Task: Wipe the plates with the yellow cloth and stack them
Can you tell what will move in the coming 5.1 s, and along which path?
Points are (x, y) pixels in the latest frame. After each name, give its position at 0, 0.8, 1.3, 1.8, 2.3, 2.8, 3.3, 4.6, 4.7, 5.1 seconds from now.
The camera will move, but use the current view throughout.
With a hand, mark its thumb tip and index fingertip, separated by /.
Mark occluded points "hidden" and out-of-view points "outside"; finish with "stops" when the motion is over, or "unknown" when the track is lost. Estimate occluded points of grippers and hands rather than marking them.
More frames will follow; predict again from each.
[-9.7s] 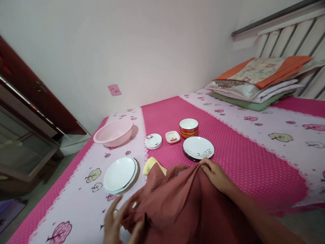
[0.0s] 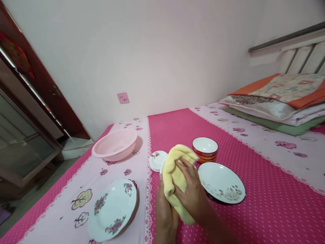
yellow cloth: (175, 175) (169, 184) (183, 186) (172, 177) (194, 200) (188, 219) (186, 227) (176, 196) (178, 194) (193, 219)
plain white plate: (164, 173) (155, 177) (167, 182) (157, 178) (174, 197) (172, 200) (170, 200) hidden hidden (167, 206)
left hand: (166, 176)/(171, 168) (152, 173)/(164, 166) (157, 174)/(165, 166) (148, 176)/(156, 168) (184, 186)/(184, 178) (189, 203)/(194, 202) (185, 203)/(188, 196) unknown
right hand: (172, 180)/(175, 162) (173, 191)/(169, 184) (184, 174)/(183, 161) (180, 187)/(189, 191) (197, 169)/(187, 159) (185, 200)/(178, 177) (183, 207)/(188, 204) (181, 170)/(174, 170) (183, 170)/(176, 171) (186, 185)/(179, 185)

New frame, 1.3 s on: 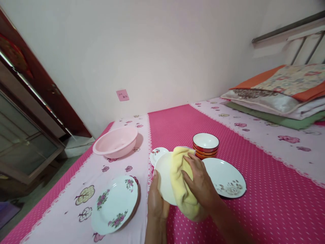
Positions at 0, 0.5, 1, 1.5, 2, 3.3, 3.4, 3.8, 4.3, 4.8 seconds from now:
yellow cloth: (183, 182) (172, 173) (194, 196) (188, 213) (187, 221) (175, 191) (178, 190) (193, 214) (171, 194) (181, 191)
plain white plate: (168, 178) (157, 174) (174, 192) (172, 195) (169, 196) hidden hidden (166, 201) (156, 164) (163, 179)
left hand: (157, 170)/(165, 162) (149, 172)/(156, 165) (184, 182)/(184, 174) (190, 198)/(194, 197) (185, 198)/(188, 191) unknown
right hand: (184, 169)/(183, 157) (180, 183)/(190, 186) (197, 165)/(187, 155) (186, 195)/(178, 173) (183, 202)/(188, 199) (181, 166)/(174, 166) (183, 166)/(177, 167) (186, 180)/(179, 181) (175, 171)/(169, 175) (181, 169)/(184, 157)

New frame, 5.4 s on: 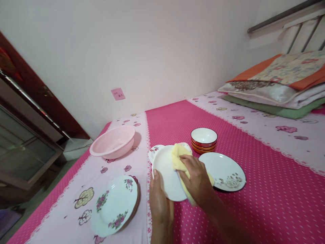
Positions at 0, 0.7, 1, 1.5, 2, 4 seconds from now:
yellow cloth: (183, 165) (176, 176) (185, 177) (186, 174) (184, 202) (169, 192)
plain white plate: (169, 173) (153, 171) (165, 175) (185, 206) (179, 231) (153, 166)
left hand: (156, 168)/(162, 161) (146, 170)/(157, 163) (147, 168)/(154, 163) (180, 178)/(183, 176) (185, 201)/(184, 191) (137, 176)/(139, 171)
right hand: (180, 168)/(177, 160) (168, 198)/(169, 198) (180, 174)/(181, 177) (189, 170)/(181, 159) (183, 205)/(170, 179) (170, 172)/(165, 171)

